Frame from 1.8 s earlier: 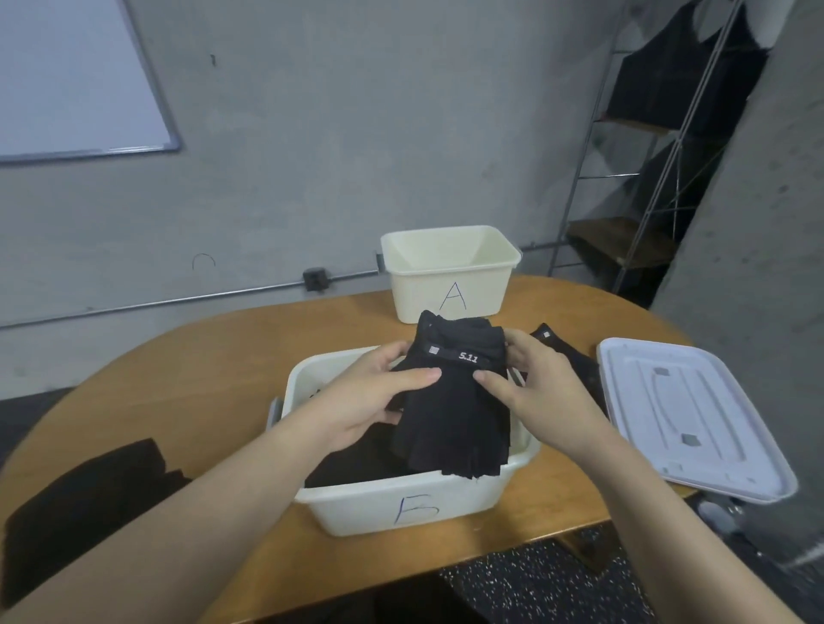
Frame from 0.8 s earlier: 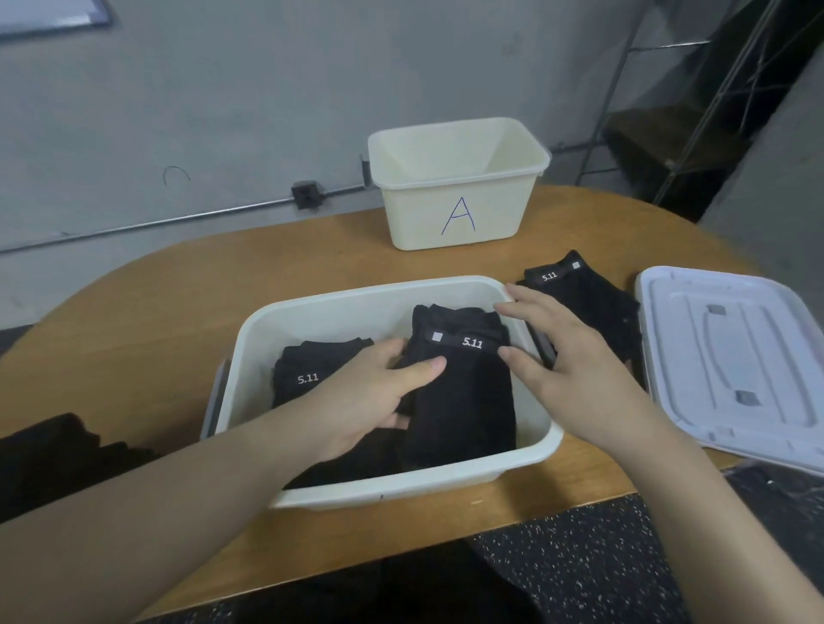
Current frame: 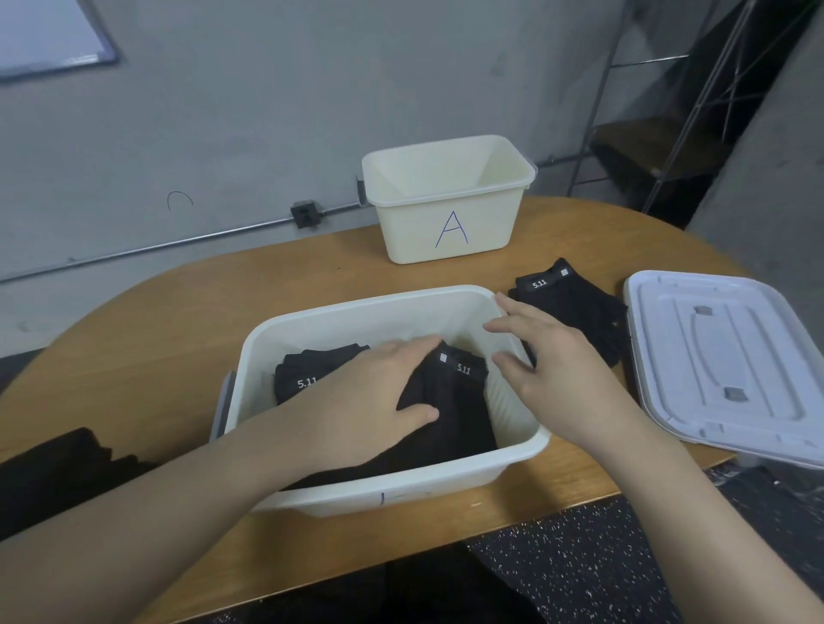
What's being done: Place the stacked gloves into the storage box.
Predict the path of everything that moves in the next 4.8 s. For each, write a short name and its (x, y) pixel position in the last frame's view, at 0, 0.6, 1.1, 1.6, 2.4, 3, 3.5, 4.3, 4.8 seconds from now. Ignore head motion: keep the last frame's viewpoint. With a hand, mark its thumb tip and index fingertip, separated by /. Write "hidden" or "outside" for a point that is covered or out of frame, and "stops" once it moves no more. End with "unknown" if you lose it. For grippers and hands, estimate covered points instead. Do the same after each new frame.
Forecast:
black 5.11 glove stack: (579, 306) (579, 306) (579, 306) (558, 308) (565, 301) (581, 191) (471, 326) (435, 379) (440, 395)
left hand: (437, 406)/(444, 330) (421, 417)/(442, 386) (501, 252)/(482, 265) (534, 279)/(515, 296) (545, 283)/(544, 296) (601, 132)/(573, 166) (458, 299)/(458, 167) (421, 332)/(429, 292) (433, 355)/(443, 326)
right hand: (497, 354)/(481, 324) (495, 354)/(481, 321) (524, 334)/(553, 290) (517, 339)/(553, 286) (518, 323)/(562, 276) (593, 209)/(605, 129) (494, 290)/(477, 240) (472, 362)/(481, 298) (486, 393)/(488, 327)

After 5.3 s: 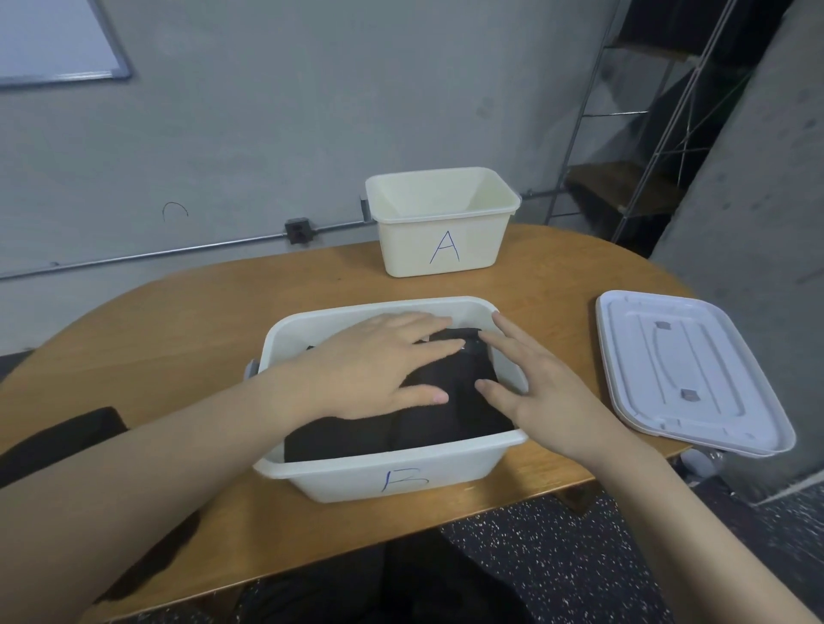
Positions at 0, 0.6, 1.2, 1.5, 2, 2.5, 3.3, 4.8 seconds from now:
black 5.11 glove stack: (451, 392) (447, 390) (508, 348) (520, 327) stops
white storage box labeled B: (391, 409) (391, 409) (466, 367) (486, 350) stops
white storage box labeled A: (442, 220) (442, 220) (442, 220) (442, 220) (441, 212) (400, 196) (166, 301) (258, 347)
left hand: (447, 389)/(461, 339) (377, 379)/(367, 305) (385, 358)/(372, 322) (395, 294)/(363, 266) (386, 201)/(378, 194) (339, 210)/(342, 190) outside (266, 439)/(154, 405)
right hand: (479, 380)/(478, 325) (480, 374)/(489, 311) (564, 342)/(544, 293) (547, 255)/(564, 228) (506, 198)/(524, 191) (474, 191)/(472, 179) (364, 232)/(338, 220) (343, 266)/(307, 258)

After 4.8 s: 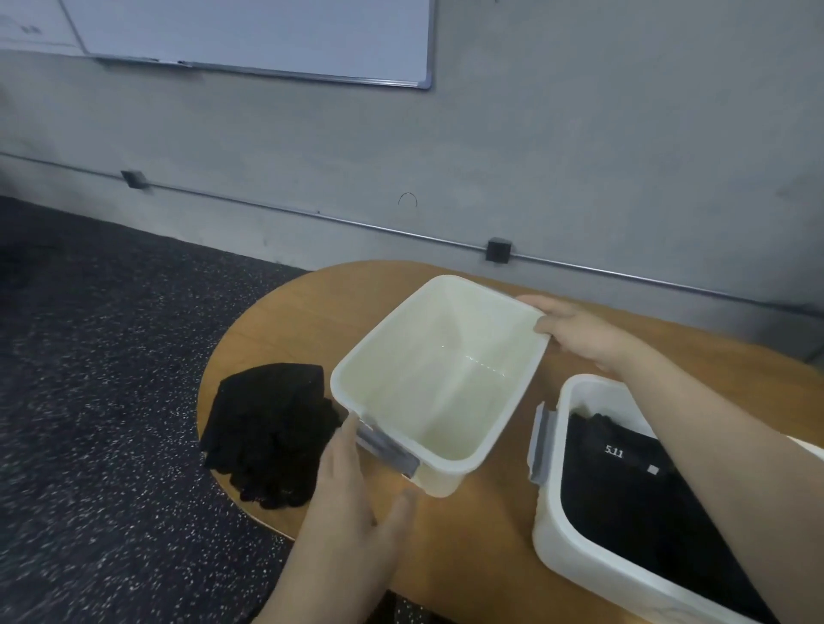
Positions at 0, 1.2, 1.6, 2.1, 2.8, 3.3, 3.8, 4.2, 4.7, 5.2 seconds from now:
white storage box labeled A: (440, 380) (442, 426) stops
black glove stack: (268, 427) (268, 427) (268, 427) (269, 431) (246, 426) (391, 368) (460, 401) (462, 405) (460, 404) (444, 394)
left hand: (419, 479)/(354, 396) (254, 387)/(270, 367) (253, 399)/(263, 382) (257, 403)/(248, 393) (226, 414)/(216, 396) (374, 358)/(385, 337) (437, 390)/(447, 382) (445, 397)/(456, 388) (441, 379)/(451, 374) (314, 334)/(322, 329)
right hand: (542, 330)/(512, 306) (290, 364)/(300, 349) (266, 400)/(274, 382) (273, 403)/(280, 392) (248, 402)/(242, 382) (424, 370)/(406, 348) (473, 397)/(468, 379) (478, 387)/(497, 306) (483, 383)/(510, 311) (437, 354)/(445, 307)

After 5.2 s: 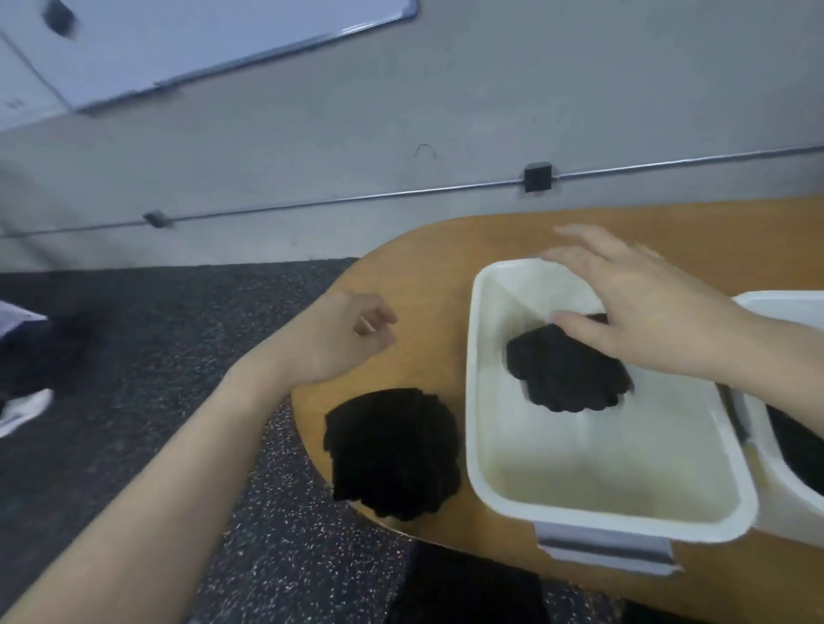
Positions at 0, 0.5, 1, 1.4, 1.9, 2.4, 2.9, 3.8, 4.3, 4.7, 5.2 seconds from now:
black glove stack: (391, 450) (391, 450) (391, 451) (387, 457) (397, 423) (572, 376) (566, 359) (575, 353) (562, 345) stops
black dotted glove stack: hidden hidden hidden hidden (400, 473) (400, 473) (400, 473) (400, 473) (400, 473) (397, 458) (378, 477)
left hand: (395, 332)/(400, 324) (362, 431)/(365, 400) (370, 436)/(369, 399) (372, 447)/(361, 422) (362, 447)/(360, 387) (539, 366)/(552, 346) (543, 341)/(548, 329) (554, 371)/(566, 324) (486, 332)/(496, 312) (398, 441)/(401, 402) (369, 464)/(376, 421)
right hand: (551, 319)/(540, 260) (374, 401)/(382, 368) (380, 433)/(387, 404) (382, 442)/(391, 423) (425, 423)/(410, 394) (618, 368)/(599, 350) (595, 332)/(585, 326) (618, 289)/(604, 252) (611, 307)/(606, 272) (441, 455)/(434, 430) (381, 507)/(416, 442)

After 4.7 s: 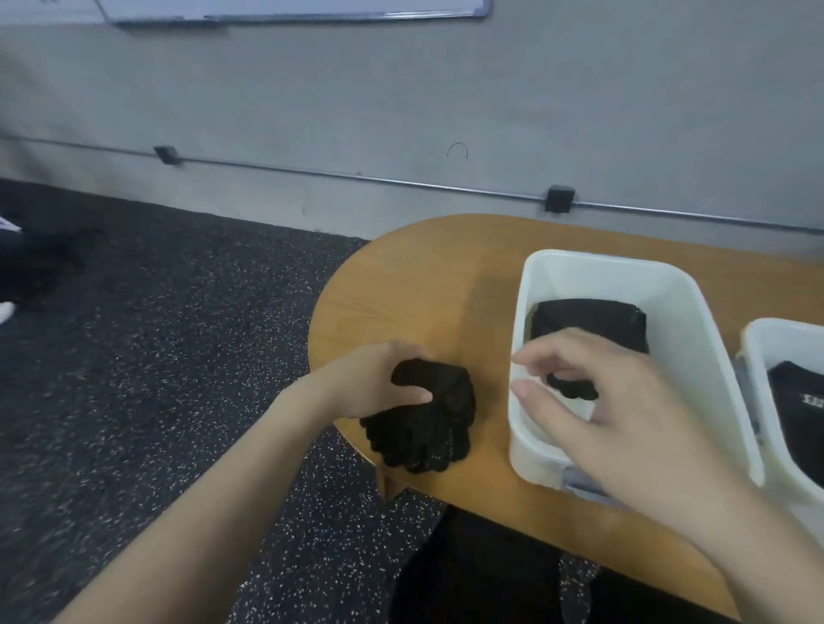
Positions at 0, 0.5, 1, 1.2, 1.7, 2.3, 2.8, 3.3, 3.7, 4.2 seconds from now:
black dotted glove stack: (420, 414) (401, 426) (400, 422) (405, 405) (359, 391) (451, 398) (639, 358) (598, 431) (577, 450) (580, 434)
left hand: (430, 395)/(434, 363) (401, 410)/(406, 376) (396, 407)/(398, 388) (391, 395)/(384, 376) (343, 415)/(348, 364) (437, 432)/(448, 353) (587, 379)/(593, 329) (557, 395)/(556, 380) (530, 392)/(553, 378) (526, 393)/(549, 377)
right hand: (519, 387)/(508, 369) (414, 447)/(449, 398) (405, 444)/(438, 412) (403, 431)/(442, 393) (320, 460)/(397, 365) (456, 454)/(476, 385) (668, 371)/(655, 336) (607, 427)/(592, 404) (576, 425)/(551, 387) (587, 406)/(554, 368)

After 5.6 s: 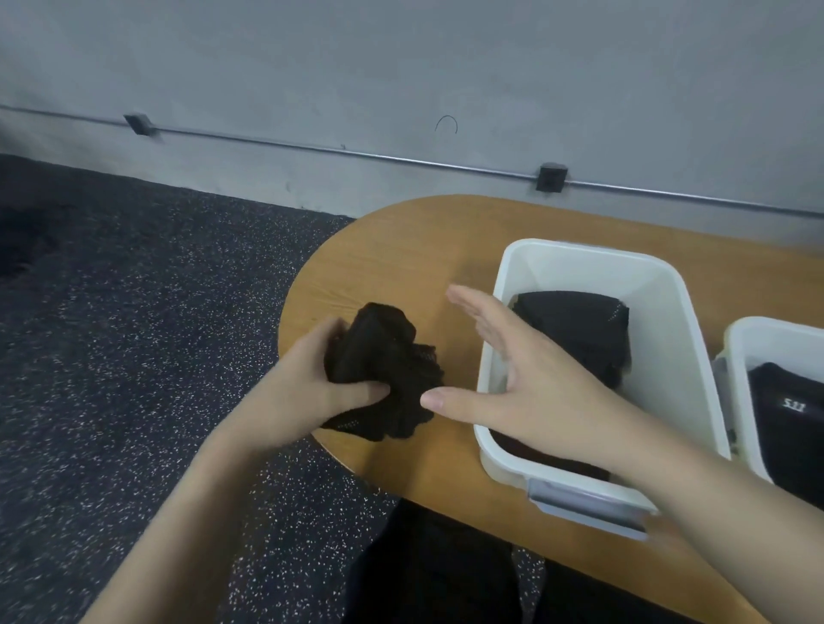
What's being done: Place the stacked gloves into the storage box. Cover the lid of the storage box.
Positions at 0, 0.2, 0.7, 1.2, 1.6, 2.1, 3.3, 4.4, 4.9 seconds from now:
black dotted glove stack: (380, 373) (414, 312) (601, 303) (613, 366) (567, 422) (543, 435) (508, 380) stops
left hand: (390, 395)/(367, 351) (434, 344)/(406, 277) (645, 312)/(631, 253) (627, 374)/(598, 312) (572, 413)/(554, 354) (504, 372)/(539, 345) outside outside outside
right hand: (424, 404)/(443, 282) (450, 353)/(473, 254) (660, 313)/(646, 276) (662, 372)/(638, 335) (594, 420)/(581, 396) (542, 422)/(530, 365) outside outside outside

